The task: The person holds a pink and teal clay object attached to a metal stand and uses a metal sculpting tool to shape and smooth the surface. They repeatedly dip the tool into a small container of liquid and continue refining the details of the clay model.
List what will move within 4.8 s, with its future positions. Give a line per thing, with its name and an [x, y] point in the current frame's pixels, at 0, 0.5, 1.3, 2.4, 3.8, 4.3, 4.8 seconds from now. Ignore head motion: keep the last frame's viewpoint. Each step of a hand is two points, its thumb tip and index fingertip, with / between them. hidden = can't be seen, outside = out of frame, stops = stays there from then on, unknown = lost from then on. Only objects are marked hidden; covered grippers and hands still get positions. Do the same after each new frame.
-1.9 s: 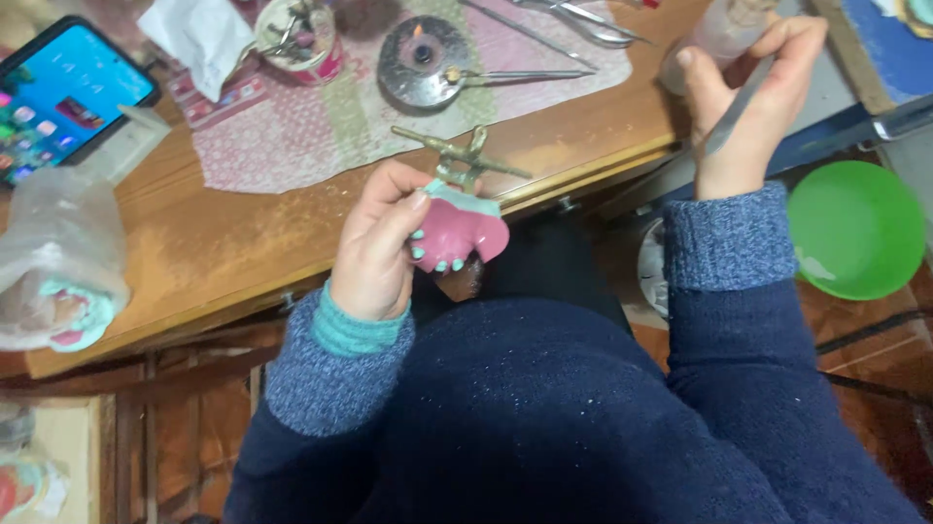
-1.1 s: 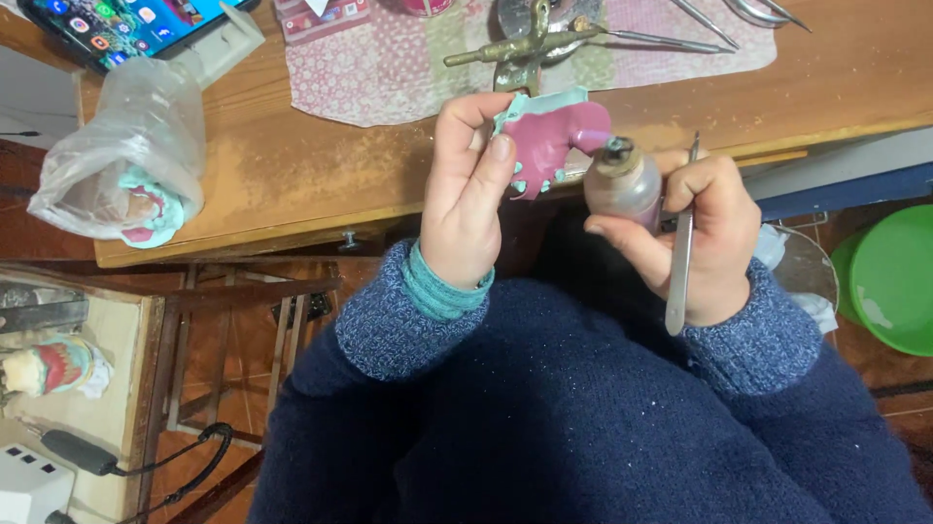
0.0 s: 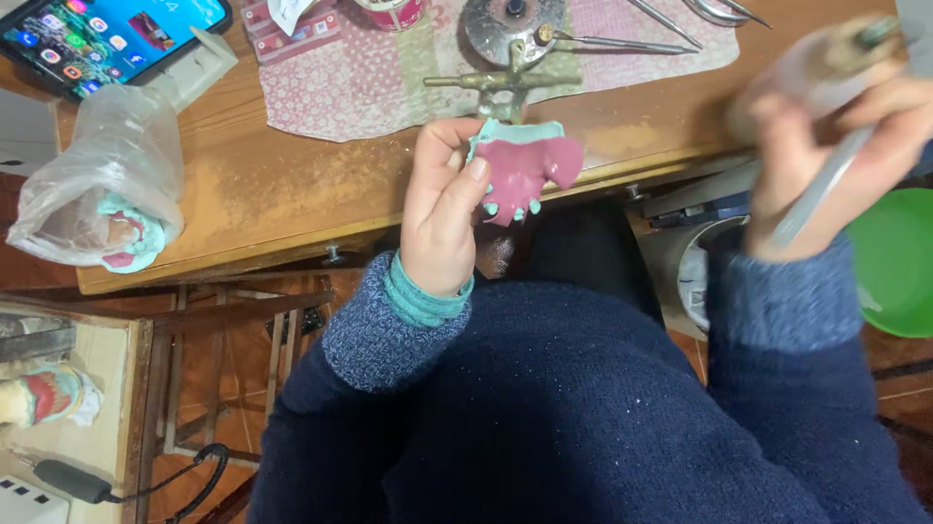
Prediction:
pink and teal dental model on metal stand: [519, 160] [536, 187] [554, 201] [548, 204] [536, 199] [533, 184] [532, 186]
metal sculpting knife: [825, 180] [908, 199] [677, 255] [623, 255] [616, 266] stops
left hand: [479, 163]/[488, 129] [497, 169]/[514, 148] [530, 182]/[540, 166] [531, 187]/[537, 172] [526, 183]/[527, 161] [535, 202]/[532, 163] [537, 197]/[529, 161]
right hand: [778, 105]/[853, 115] [915, 172]/[907, 107] [598, 216]/[625, 209] [568, 208]/[605, 221] [551, 221]/[585, 235] [551, 224]/[573, 233] [556, 230]/[582, 240]

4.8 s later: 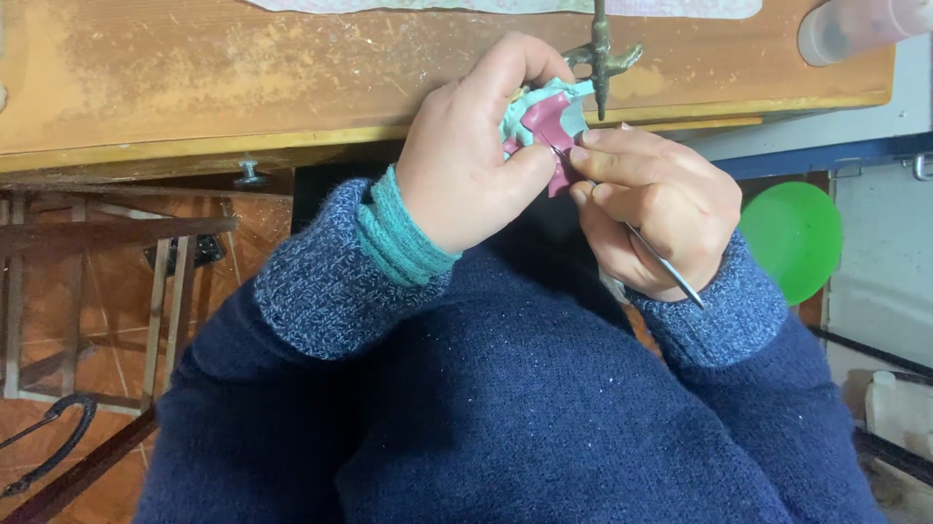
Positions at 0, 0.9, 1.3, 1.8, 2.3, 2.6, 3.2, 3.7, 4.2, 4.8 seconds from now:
pink and teal dental model on metal stand: [548, 119] [548, 112] [549, 102] [544, 93] [533, 102] [540, 125] [567, 149] [552, 152] stops
metal sculpting knife: [636, 236] [645, 253] [663, 236] [656, 172] [688, 183] [709, 190] [756, 207] [659, 226] [628, 246] [618, 243]
pink wax strip: hidden hidden hidden [584, 118] [817, 161] hidden hidden hidden hidden hidden
left hand: [548, 134]/[553, 84] [542, 123]/[546, 72] [529, 117]/[533, 59] [535, 108]/[535, 50] [518, 116]/[521, 46] [532, 123]/[543, 65] [543, 122]/[570, 101] [523, 122]/[552, 106] [534, 134]/[558, 114] [533, 132]/[550, 109]
right hand: [569, 181]/[610, 199] [582, 175]/[615, 202] [591, 182]/[632, 193] [584, 130]/[647, 141] [860, 196]/[867, 216] [792, 231]/[816, 249] [790, 208]/[700, 147] [618, 186]/[644, 163] [571, 188]/[620, 207] [569, 184]/[612, 210]

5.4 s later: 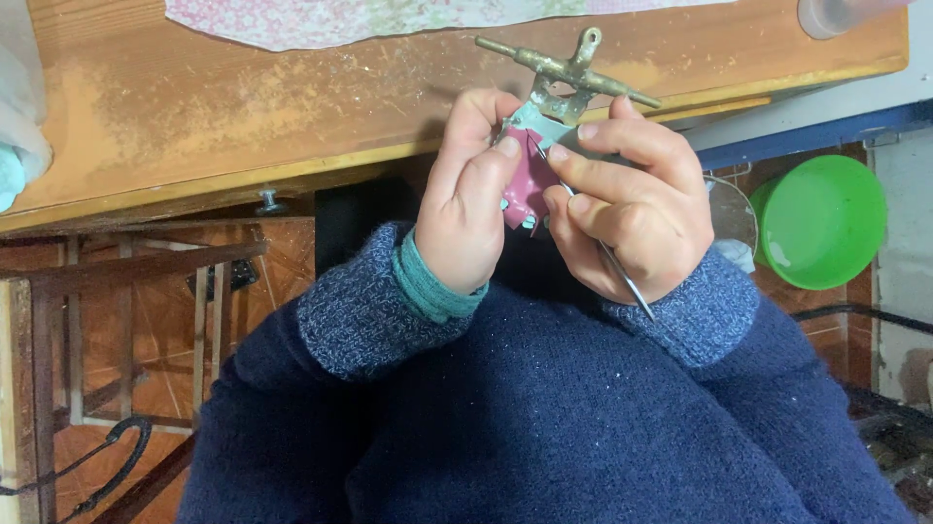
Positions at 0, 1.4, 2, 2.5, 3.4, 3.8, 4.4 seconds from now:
pink and teal dental model on metal stand: [532, 163] [538, 162] [583, 132] [721, 189] [630, 96] [580, 103] [585, 98]
metal sculpting knife: [598, 237] [613, 249] [687, 141] [817, 275] [722, 152] [757, 188] [827, 147]
translucent plastic torch bottle: [843, 13] [843, 13] [843, 13] [843, 13] [843, 13] [843, 13] [814, 64]
left hand: [507, 142]/[522, 114] [516, 139]/[532, 115] [588, 137]/[577, 98] [712, 204]/[731, 170] [642, 113]/[631, 0] [594, 100]/[586, 53] [589, 124]/[586, 57]
right hand: [541, 189]/[586, 206] [550, 198]/[590, 212] [581, 164]/[671, 142] [794, 257]/[819, 285] [634, 146]/[697, 142] [722, 112]/[785, 124] [764, 113]/[844, 106]

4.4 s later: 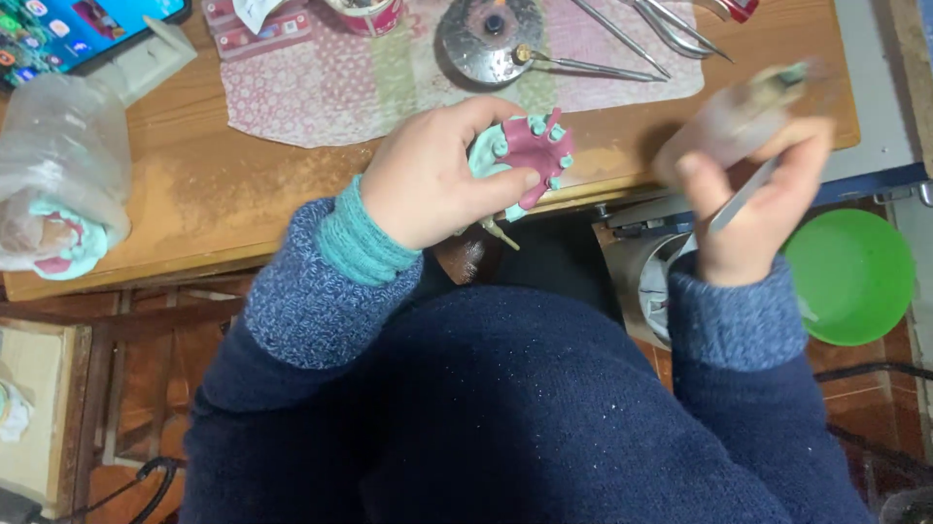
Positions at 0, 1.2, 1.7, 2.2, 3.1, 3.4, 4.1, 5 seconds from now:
pink and teal dental model on metal stand: [525, 160] [521, 156] [516, 198] [546, 219] [539, 243] [538, 246] [537, 250] [542, 258]
metal sculpting knife: [749, 189] [708, 211] [806, 118] [701, 229] [651, 280] [648, 287] [646, 287] [656, 294]
translucent plastic torch bottle: [726, 125] [669, 161] [794, 69] [747, 88] stops
left hand: [527, 179]/[524, 131] [511, 178]/[504, 91] [531, 202]/[513, 160] [540, 234]/[534, 176] [533, 253]/[534, 203] [536, 257]/[532, 209] [537, 259]/[536, 210] [541, 269]/[543, 222]
right hand: [690, 165]/[758, 156] [631, 198]/[703, 186] [755, 102]/[812, 106] [725, 235]/[682, 183] [579, 264]/[617, 258] [571, 268]/[616, 263] [572, 265]/[623, 265] [583, 282]/[627, 277]

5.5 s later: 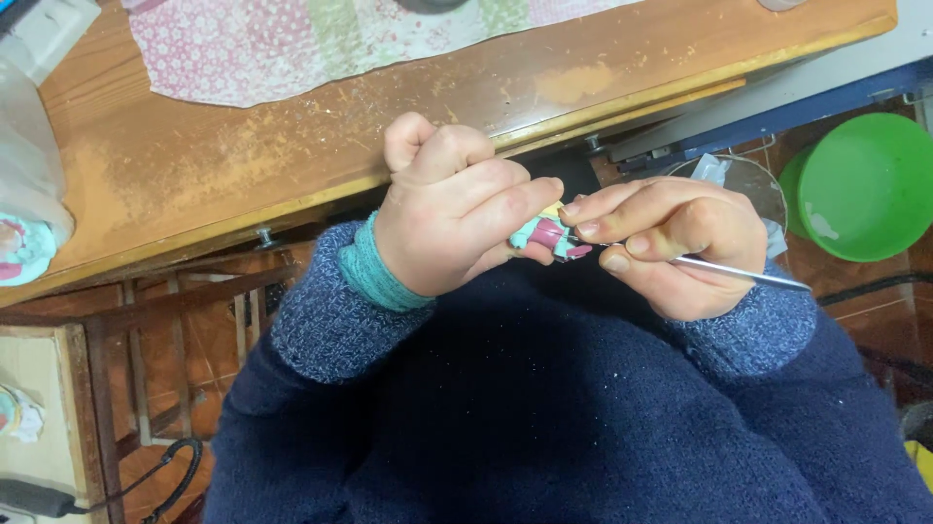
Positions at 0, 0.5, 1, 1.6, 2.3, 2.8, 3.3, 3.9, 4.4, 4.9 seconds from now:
pink and teal dental model on metal stand: [547, 233] [644, 226] [820, 255] [828, 274] [805, 270] [774, 270] [734, 208] [565, 103] [463, 58] [454, 66]
metal sculpting knife: [688, 263] [813, 272] outside outside outside [870, 310] [855, 242] outside [624, 192] [676, 175]
translucent plastic torch bottle: [783, 3] [783, 3] [783, 3] [783, 3] [783, 3] [783, 3] [783, 3] outside [543, 150] [602, 107]
left hand: [548, 251]/[555, 191] [646, 254]/[666, 174] [818, 250]/[854, 197] [802, 294]/[839, 239] [791, 288]/[823, 242] [758, 294]/[785, 242] [709, 202]/[762, 179] [534, 141]/[535, 40] [423, 111]/[404, 13] [417, 105]/[403, 24]
right hand: [596, 255]/[647, 247] [720, 260]/[770, 245] [844, 291]/[913, 282] [863, 301]/[901, 289] [847, 283]/[920, 289] [806, 287]/[847, 274] [833, 218]/[880, 218] outside [527, 194]/[620, 160] [591, 154]/[680, 114]

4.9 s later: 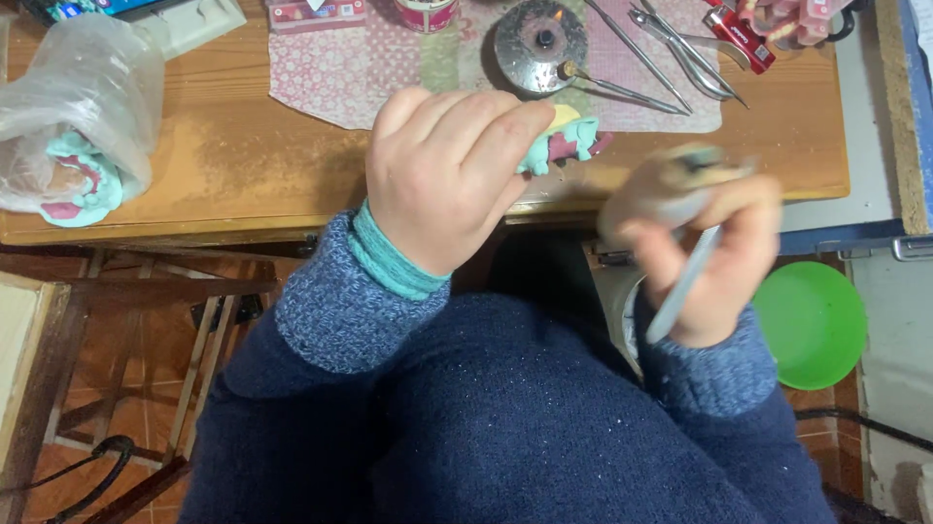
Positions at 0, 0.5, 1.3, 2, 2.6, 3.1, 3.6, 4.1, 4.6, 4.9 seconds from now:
pink and teal dental model on metal stand: [563, 140] [553, 190] [527, 259] [507, 280] [505, 287] [506, 291] [536, 266] [537, 252] stops
metal sculpting knife: [694, 262] [819, 172] [684, 266] [644, 261] [649, 260] [650, 261] [697, 265] [654, 317] [644, 325] [644, 320]
translucent plastic torch bottle: [659, 196] [820, 113] [787, 131] stops
left hand: [517, 160]/[543, 102] [528, 190]/[555, 149] [524, 245]/[530, 222] [524, 279]/[525, 243] [526, 287]/[528, 256] [526, 294]/[537, 261] [543, 294]/[541, 239] [544, 274]/[532, 216] [553, 274]/[537, 218] [544, 271]/[530, 217]
right hand: [631, 231]/[701, 218] [781, 134]/[843, 149] [628, 277]/[616, 255] [583, 286]/[611, 275] [585, 293]/[616, 279] [581, 302]/[613, 283] [620, 269]/[653, 253] [577, 280]/[615, 278] [564, 286]/[609, 288] [568, 277]/[613, 284]

